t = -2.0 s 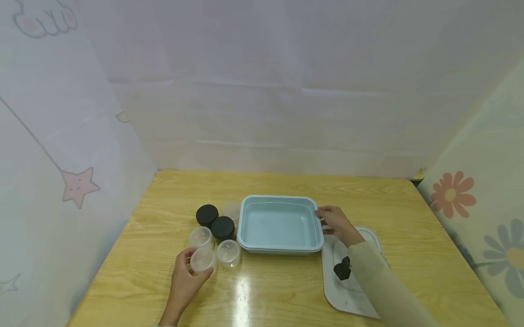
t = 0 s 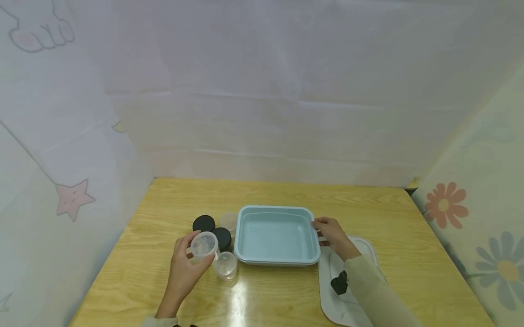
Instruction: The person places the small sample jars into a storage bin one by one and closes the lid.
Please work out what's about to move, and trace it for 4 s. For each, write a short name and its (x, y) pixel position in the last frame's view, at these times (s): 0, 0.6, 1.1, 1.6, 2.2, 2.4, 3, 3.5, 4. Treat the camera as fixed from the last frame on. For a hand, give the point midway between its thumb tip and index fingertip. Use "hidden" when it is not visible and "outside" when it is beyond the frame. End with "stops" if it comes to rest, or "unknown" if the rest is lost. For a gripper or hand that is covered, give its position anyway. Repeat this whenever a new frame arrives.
clear plastic sample jar: (204, 247) (224, 232) (249, 222) (275, 221) (290, 224) (292, 225) stops
left hand: (212, 244) (232, 230) (258, 220) (284, 219) (298, 224) (301, 226) (303, 225) (295, 217) (275, 211)

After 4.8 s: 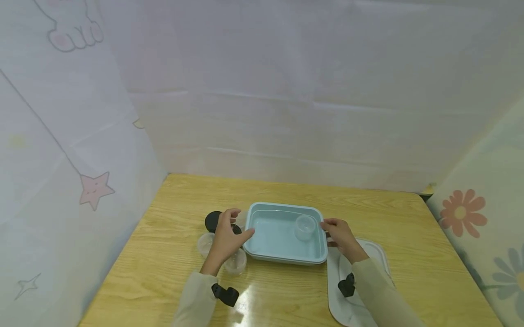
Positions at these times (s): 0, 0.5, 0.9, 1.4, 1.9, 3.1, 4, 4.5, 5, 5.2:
clear plastic sample jar: (236, 263) (236, 263) (236, 263) (236, 263) (235, 261) (233, 261) (229, 248) (239, 237) (259, 230) (268, 229)
left hand: (253, 220) (242, 231) (238, 242) (237, 252) (239, 259) (240, 259) (236, 246) (247, 236) (268, 228) (276, 227)

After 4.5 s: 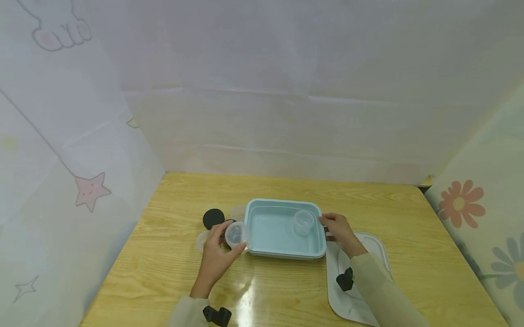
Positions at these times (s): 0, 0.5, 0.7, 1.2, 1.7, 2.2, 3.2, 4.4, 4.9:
clear plastic sample jar: (237, 235) (256, 227) (266, 226) (284, 230) (296, 235) (304, 237) (306, 240) stops
left hand: (245, 234) (266, 226) (274, 224) (292, 228) (304, 234) (313, 239) (315, 242) (301, 224) (286, 220)

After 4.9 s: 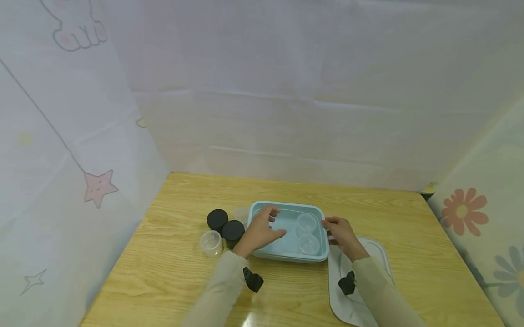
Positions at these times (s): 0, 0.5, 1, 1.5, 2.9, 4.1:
clear plastic sample jar: (211, 243) (211, 243) (211, 243) (211, 243) (211, 242) (208, 231)
left hand: (289, 222) (265, 221) (235, 221) (221, 228) (216, 241) (215, 229)

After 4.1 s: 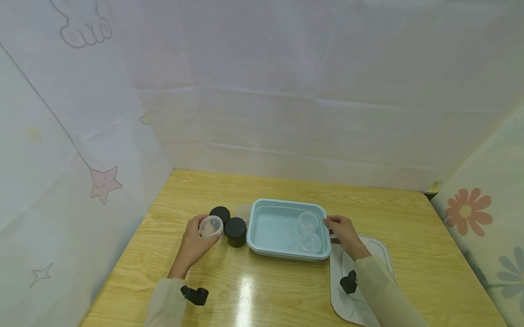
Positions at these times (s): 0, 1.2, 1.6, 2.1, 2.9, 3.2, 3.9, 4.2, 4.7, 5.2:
clear plastic sample jar: (210, 228) (241, 212) (259, 209) (269, 212) (284, 218) (287, 220) stops
left hand: (218, 227) (248, 210) (266, 207) (278, 211) (291, 217) (294, 220) (294, 219) (289, 219) (279, 213) (257, 212)

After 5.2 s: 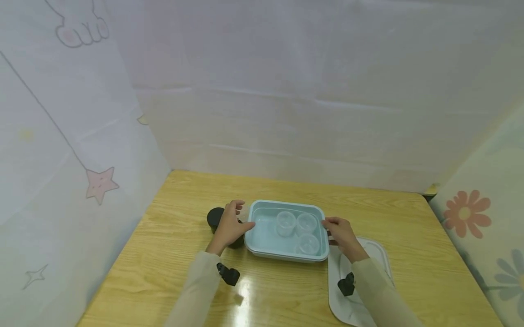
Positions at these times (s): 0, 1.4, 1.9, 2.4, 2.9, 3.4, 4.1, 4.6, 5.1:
black sample jar: (236, 240) (236, 240) (236, 231) (235, 230) (235, 231) (234, 223) (238, 214) (254, 210) (269, 216)
left hand: (255, 213) (237, 221) (241, 226) (241, 228) (240, 228) (238, 220) (244, 209) (260, 207) (275, 214)

